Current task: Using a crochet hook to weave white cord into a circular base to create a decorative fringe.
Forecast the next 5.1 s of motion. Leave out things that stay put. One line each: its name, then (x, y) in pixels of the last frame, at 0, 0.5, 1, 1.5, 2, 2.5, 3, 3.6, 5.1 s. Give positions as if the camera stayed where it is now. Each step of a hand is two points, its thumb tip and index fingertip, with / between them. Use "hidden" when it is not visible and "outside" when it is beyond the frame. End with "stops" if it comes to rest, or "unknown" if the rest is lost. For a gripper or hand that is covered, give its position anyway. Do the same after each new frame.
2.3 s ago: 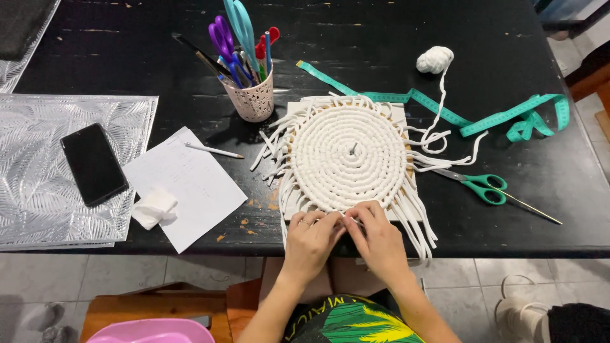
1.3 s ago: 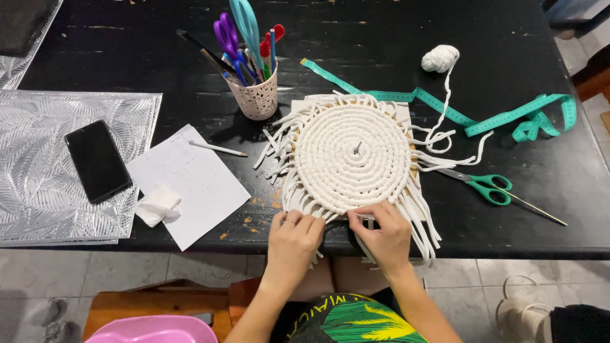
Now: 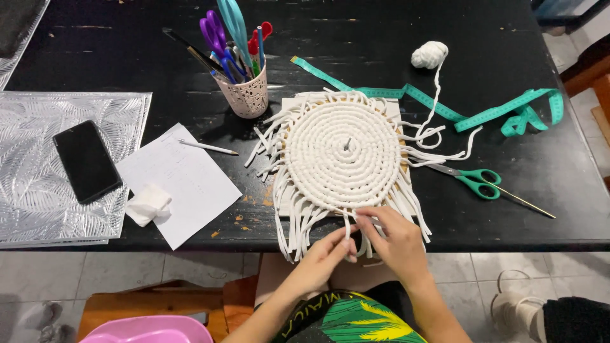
left hand: (350, 241)/(361, 227) (341, 203)/(335, 194) (339, 212)/(337, 212) (344, 250)/(321, 251) (327, 213)/(325, 216) (322, 219)/(326, 220) (317, 246)/(319, 241) (346, 211)/(344, 206) (339, 249)/(312, 249)
right hand: (360, 222)/(358, 214) (357, 210)/(359, 202) (346, 222)/(346, 220) (349, 223)/(350, 220) (360, 224)/(357, 214) (345, 212)/(348, 211) (341, 212)/(347, 211) (349, 215)/(350, 211) (350, 215)/(351, 211)

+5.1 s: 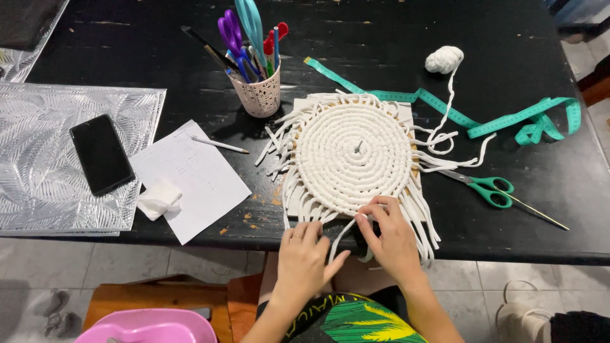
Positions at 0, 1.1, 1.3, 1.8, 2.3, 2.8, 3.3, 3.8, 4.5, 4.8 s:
left hand: (348, 251)/(321, 250) (328, 230)/(326, 229) (351, 215)/(340, 208) (350, 246)/(355, 226) (362, 231)/(363, 230) (361, 210)/(357, 210) (357, 228)/(353, 221) (359, 220)/(358, 218) (348, 215)/(354, 216) (345, 218)/(350, 222)
right hand: (360, 218)/(361, 214) (356, 212)/(361, 214) (356, 213)/(364, 212) (364, 235)/(375, 242) (362, 230)/(359, 222) (367, 213)/(366, 209) (362, 222)/(366, 219) (364, 221)/(364, 217) (362, 218)/(361, 211) (360, 215)/(363, 212)

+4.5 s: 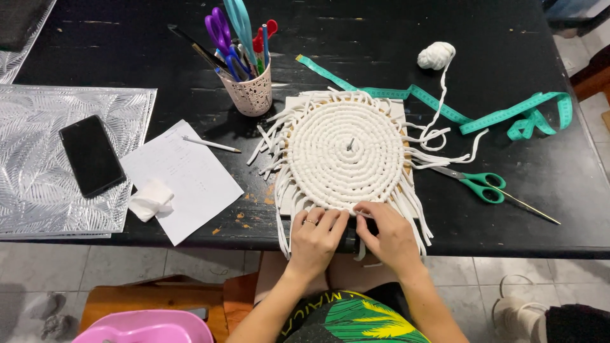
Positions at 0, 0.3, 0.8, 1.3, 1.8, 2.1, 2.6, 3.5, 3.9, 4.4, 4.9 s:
left hand: (341, 213)/(347, 214) (338, 216)/(343, 220) (337, 225)/(336, 238) (360, 219)/(358, 213) (352, 214)/(351, 210) (352, 216)/(347, 211) (350, 215)/(348, 211) (351, 217)/(350, 213) (350, 214)/(351, 210) (350, 213)/(352, 198) (346, 210)/(348, 200)

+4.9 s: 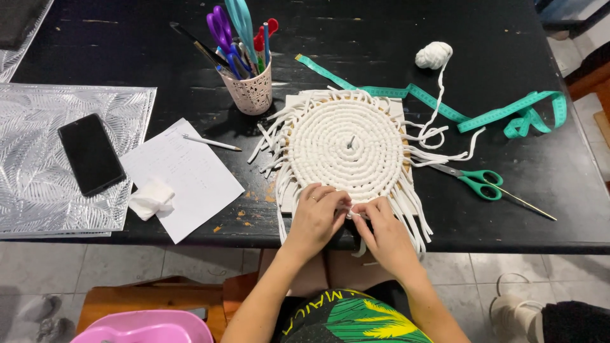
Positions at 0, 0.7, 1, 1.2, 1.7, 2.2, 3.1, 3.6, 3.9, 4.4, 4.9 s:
left hand: (346, 209)/(348, 199) (352, 214)/(352, 213) (351, 214)/(351, 213) (350, 215)/(349, 214) (346, 218)/(342, 220) (353, 224)/(352, 222) (344, 217)/(336, 213) (348, 208)/(347, 208) (354, 208)/(349, 206) (367, 228)/(361, 233) (348, 180)/(347, 178)
right hand: (354, 217)/(356, 214) (357, 219)/(358, 204) (364, 215)/(364, 210) (363, 215)/(360, 210) (363, 206)/(365, 208) (357, 207)/(353, 208) (362, 211)/(361, 206) (364, 207)/(364, 206) (370, 217)/(373, 209) (370, 219)/(365, 216) (371, 206)/(370, 203)

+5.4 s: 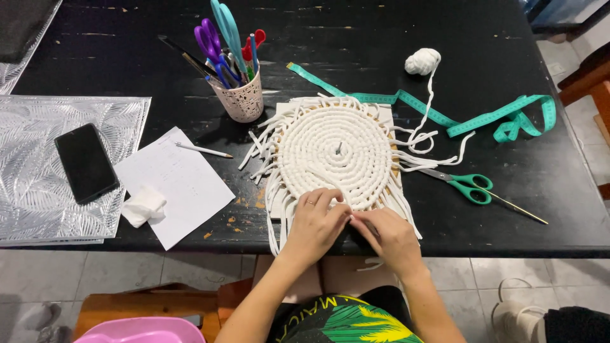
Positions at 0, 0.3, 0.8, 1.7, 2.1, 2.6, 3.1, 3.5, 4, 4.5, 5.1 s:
left hand: (348, 212)/(345, 211) (344, 215)/(339, 216) (363, 245)/(343, 251) (342, 218)/(345, 218) (339, 218)/(346, 218) (342, 222)/(336, 230) (350, 239)/(347, 239) (359, 207)/(357, 205) (354, 211)/(353, 206) (354, 225)/(347, 218) (370, 249)/(345, 251)
right hand: (356, 221)/(354, 217) (354, 222)/(356, 217) (356, 221)/(357, 221) (361, 220)/(361, 213) (357, 214)/(357, 209) (356, 215)/(355, 210) (354, 213)/(355, 213) (363, 215)/(369, 200) (360, 218)/(356, 213) (355, 218)/(357, 225) (359, 217)/(360, 215)

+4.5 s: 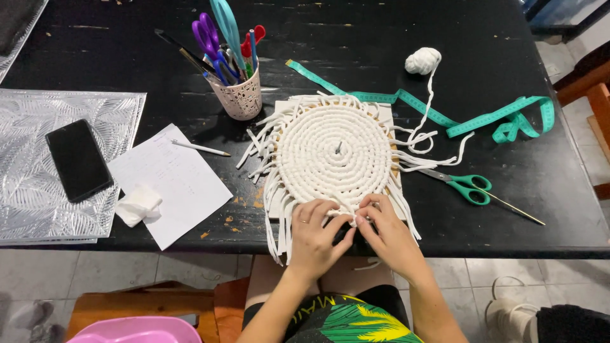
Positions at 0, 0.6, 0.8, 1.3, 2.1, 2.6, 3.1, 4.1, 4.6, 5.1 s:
left hand: (354, 225)/(348, 219) (370, 250)/(345, 252) (358, 222)/(354, 219) (344, 220)/(343, 225) (350, 236)/(349, 237) (352, 241)/(347, 241) (349, 277)/(341, 276) (347, 230)/(362, 233) (346, 254)/(340, 235) (348, 230)/(352, 234)
right hand: (356, 219)/(357, 225) (360, 217)/(360, 215) (359, 219)/(359, 217) (365, 218)/(364, 213) (360, 211)/(364, 211) (361, 218)/(352, 218) (363, 219)/(363, 207) (364, 256)/(361, 252) (474, 197)/(465, 183) (485, 200)/(473, 171)

